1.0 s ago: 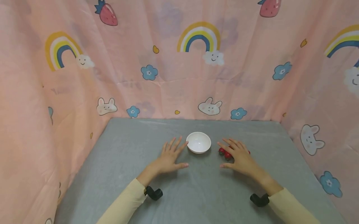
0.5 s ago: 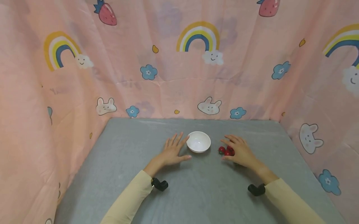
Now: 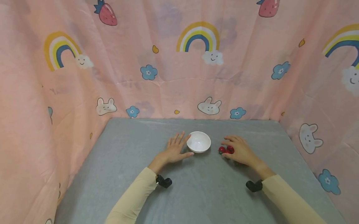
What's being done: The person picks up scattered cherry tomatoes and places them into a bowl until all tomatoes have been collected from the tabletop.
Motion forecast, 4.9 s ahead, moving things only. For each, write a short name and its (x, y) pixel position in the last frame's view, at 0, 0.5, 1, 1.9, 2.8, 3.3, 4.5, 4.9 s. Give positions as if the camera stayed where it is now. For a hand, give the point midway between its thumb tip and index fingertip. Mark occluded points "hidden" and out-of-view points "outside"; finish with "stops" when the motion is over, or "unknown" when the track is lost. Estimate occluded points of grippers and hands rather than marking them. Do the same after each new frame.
red cherry tomato: (222, 150) (222, 150) (221, 150) (221, 149) (220, 140) (217, 136) (204, 138) (201, 139)
right hand: (226, 149) (226, 149) (226, 149) (225, 148) (225, 140) (222, 137) (208, 139) (205, 139)

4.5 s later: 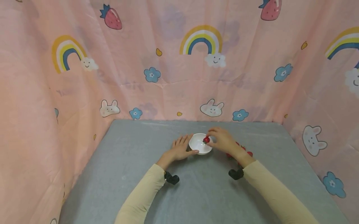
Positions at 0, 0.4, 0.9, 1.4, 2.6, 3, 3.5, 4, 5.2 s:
red cherry tomato: (206, 140) (203, 140) (201, 141) (199, 143) (199, 146) stops
right hand: (211, 140) (208, 140) (206, 141) (204, 141) (217, 139) (226, 145) (232, 151) (234, 153) (233, 154)

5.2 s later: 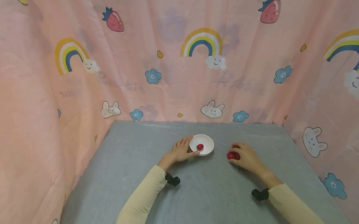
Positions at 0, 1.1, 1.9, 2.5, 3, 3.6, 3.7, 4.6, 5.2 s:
red cherry tomato: (230, 156) (226, 148) (214, 141) (208, 141) (207, 143) (204, 146) stops
right hand: (234, 155) (229, 148) (218, 142) (212, 142) (210, 142) (211, 142) (211, 142) (224, 140) (234, 144)

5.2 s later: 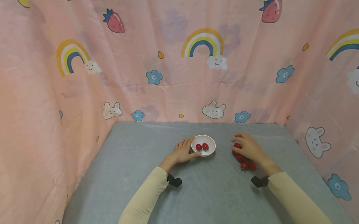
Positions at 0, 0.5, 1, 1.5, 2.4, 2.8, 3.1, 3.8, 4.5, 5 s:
red cherry tomato: (235, 152) (235, 152) (236, 152) (236, 152) (236, 151) (235, 148) (232, 145) (220, 138) (206, 137) (202, 139)
right hand: (236, 144) (239, 148) (240, 150) (240, 151) (239, 150) (238, 148) (236, 145) (223, 139) (210, 138) (206, 139)

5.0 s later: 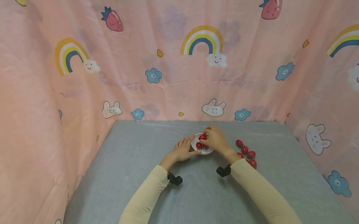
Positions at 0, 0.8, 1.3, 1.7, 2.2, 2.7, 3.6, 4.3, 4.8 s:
red cherry tomato: (240, 156) (240, 156) (240, 156) (240, 156) (240, 156) (240, 156) (240, 156) (239, 153) (233, 149)
right hand: (206, 137) (207, 137) (212, 136) (222, 138) (235, 145) (242, 153) (243, 156) (242, 153) (237, 149)

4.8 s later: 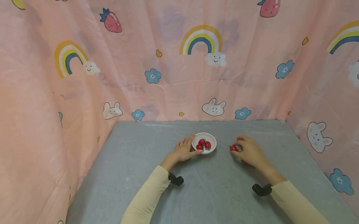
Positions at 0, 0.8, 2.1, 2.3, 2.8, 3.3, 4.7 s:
red cherry tomato: (233, 148) (224, 141) (209, 137) stops
right hand: (237, 148) (228, 141) (213, 138) (213, 137) (212, 138) (213, 137) (237, 139)

